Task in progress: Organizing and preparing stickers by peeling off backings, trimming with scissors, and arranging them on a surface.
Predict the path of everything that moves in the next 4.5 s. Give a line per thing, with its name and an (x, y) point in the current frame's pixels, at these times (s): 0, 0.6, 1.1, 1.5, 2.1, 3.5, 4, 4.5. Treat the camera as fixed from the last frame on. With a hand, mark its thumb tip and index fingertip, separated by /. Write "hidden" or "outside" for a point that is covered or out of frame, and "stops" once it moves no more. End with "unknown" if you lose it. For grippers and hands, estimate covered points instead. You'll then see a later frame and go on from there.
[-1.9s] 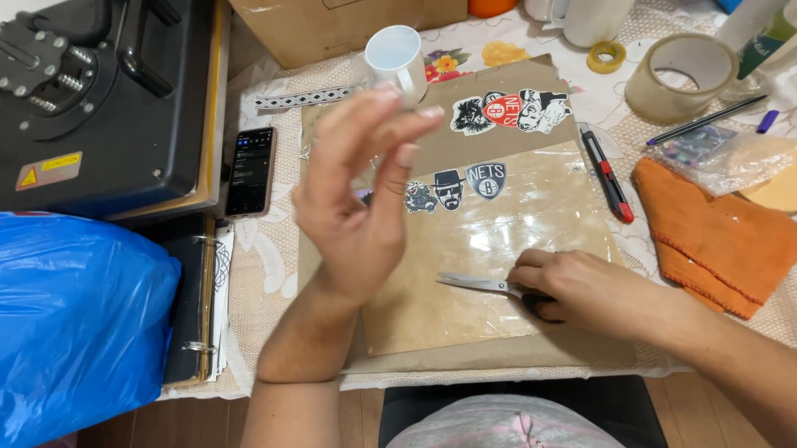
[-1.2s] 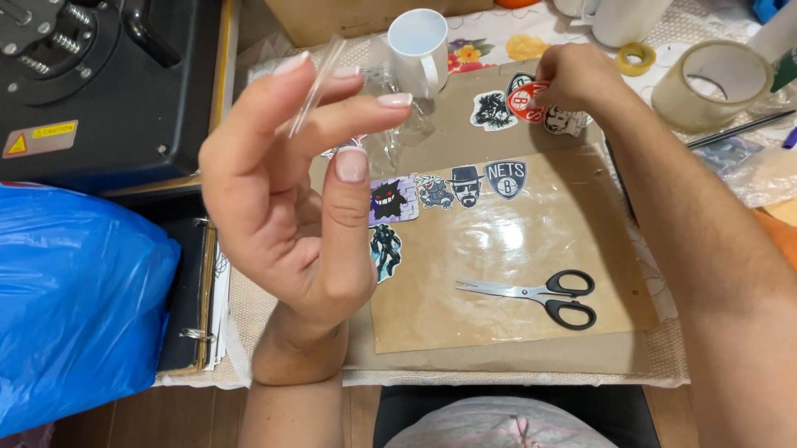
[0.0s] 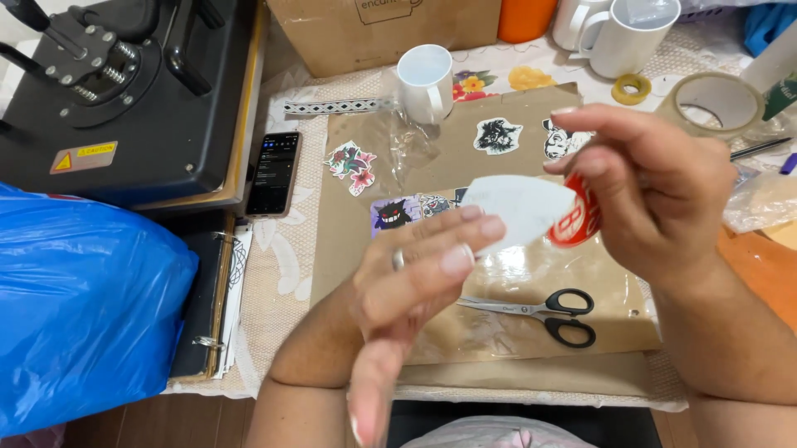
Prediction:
black Nets shield sticker: hidden hidden hidden hidden (581, 226) (550, 144) (551, 183) (554, 182)
red Nets shield sticker: (575, 217) hidden hidden hidden hidden (619, 165) (597, 190) (593, 193)
left hand: (353, 430)/(456, 260) outside/(519, 305) (527, 237)/(526, 219) (449, 271)/(487, 230) (496, 218)/(479, 206) (402, 237)/(389, 181) (549, 236)/(518, 140) (546, 237)/(534, 155)
right hand: (576, 155)/(565, 123) (548, 204)/(540, 196) (574, 213)/(564, 213) (580, 220)/(563, 217) (586, 226)/(565, 225) (588, 132)/(589, 123) (567, 173)/(566, 174) (564, 177)/(564, 177)

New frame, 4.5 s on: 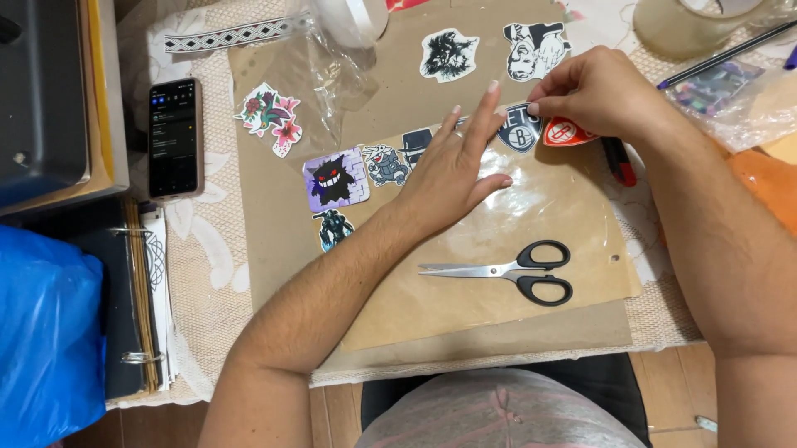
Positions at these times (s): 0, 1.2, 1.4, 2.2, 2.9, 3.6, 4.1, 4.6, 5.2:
black-handled scissors: (501, 270) (501, 270) (501, 270) (501, 270) (501, 270) (501, 270) (506, 273) (543, 243) (526, 205)
red Nets shield sticker: (567, 132) (528, 120) (534, 164) (466, 235) stops
strip of clear tape: hidden hidden hidden (537, 163) (548, 158) (516, 154) (489, 134) (501, 154) (498, 154)
left hand: (513, 185)/(493, 89) (498, 155)/(478, 95) (496, 182)/(510, 159) (473, 199)/(512, 169) (514, 191)/(496, 91) (495, 163)/(493, 154) (465, 136)/(482, 124) (481, 159)/(503, 140) (479, 155)/(499, 146)
right hand: (531, 108)/(532, 108) (553, 112)/(551, 139) (557, 180)/(540, 184) (531, 185)/(551, 139) (553, 161)/(565, 168) (557, 143)/(554, 70) (540, 289)/(510, 263) (498, 288)/(528, 258) (485, 244)/(508, 232)

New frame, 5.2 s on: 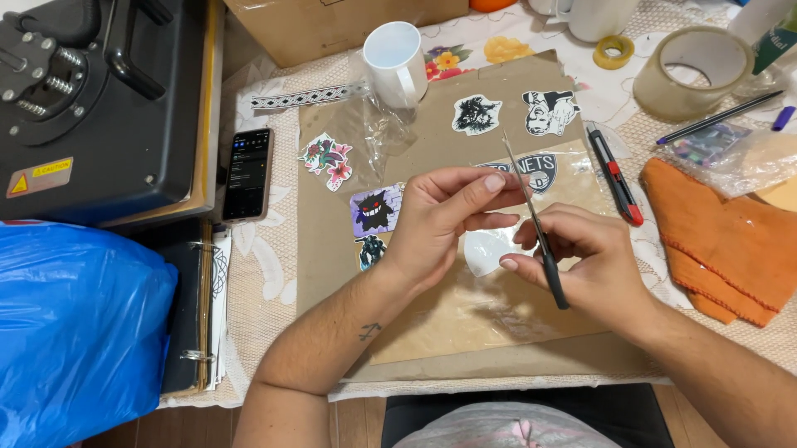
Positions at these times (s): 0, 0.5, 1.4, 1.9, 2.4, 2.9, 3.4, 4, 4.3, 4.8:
black-handled scissors: (538, 227) (533, 203) (591, 254) (582, 251) (580, 253) (558, 240) stops
red Nets shield sticker: (487, 251) (487, 251) (487, 251) (487, 252) (487, 253) (467, 299) (459, 285) (424, 249) (414, 250) (409, 250)
strip of clear tape: (513, 182) (489, 153) hidden hidden hidden hidden hidden hidden hidden hidden
left hand: (497, 181)/(514, 176) (504, 186)/(486, 144) (476, 285)/(491, 258) (467, 262)/(480, 252) (462, 266)/(481, 256) (443, 307)/(411, 319) (430, 278)/(384, 290) (384, 282)/(330, 182) (393, 293)/(363, 203) (408, 299)/(390, 219)
right hand: (503, 260)/(523, 251) (521, 223)/(534, 212) (629, 292)/(613, 260) (616, 287)/(599, 258) (610, 288)/(592, 260) (504, 328)/(493, 316) (494, 322)/(482, 308) (435, 235)/(430, 199) (422, 237)/(413, 195) (424, 232)/(414, 192)

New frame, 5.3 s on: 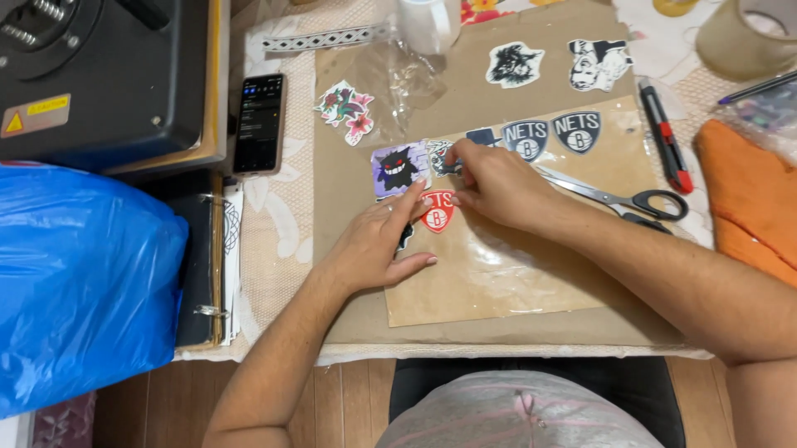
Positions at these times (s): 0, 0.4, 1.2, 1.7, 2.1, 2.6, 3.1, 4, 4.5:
black-and-white spiky-haired character sticker: (514, 65) (508, 69) (509, 46) (558, 234) (556, 264) (552, 264) (547, 264) (509, 191) (489, 195)
left hand: (435, 263)/(424, 181) (434, 216)/(423, 150) (413, 152)/(389, 111) (515, 242)/(512, 226) (516, 256)/(538, 262) (518, 267)/(544, 267) (525, 263)/(538, 262) (486, 212)/(440, 132) (441, 214)/(454, 181)
right hand: (459, 203)/(455, 165) (509, 91)/(518, 44) (521, 51)/(516, 34) (540, 215)/(553, 211) (536, 242)/(552, 247) (527, 235)/(545, 245) (527, 235)/(542, 240) (530, 187)/(531, 169) (512, 192)/(510, 153)

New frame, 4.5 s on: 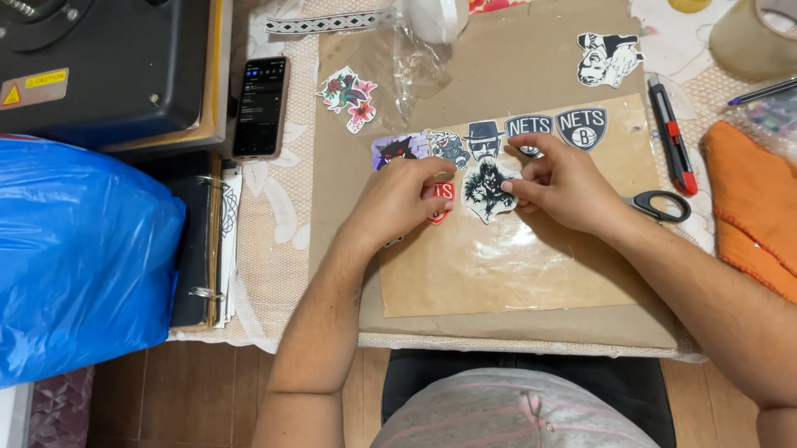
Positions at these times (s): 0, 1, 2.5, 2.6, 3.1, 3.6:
black-and-white spiky-haired character sticker: (489, 189) (480, 194) (474, 203) (474, 203) (474, 203) hidden
left hand: (441, 206)/(455, 173) (447, 200)/(463, 175) (470, 48)/outside (474, 47)/outside (470, 26)/outside (617, 108)/(599, 108)
right hand: (514, 186)/(513, 146) (504, 193)/(498, 171) outside outside outside (716, 115)/(647, 63)

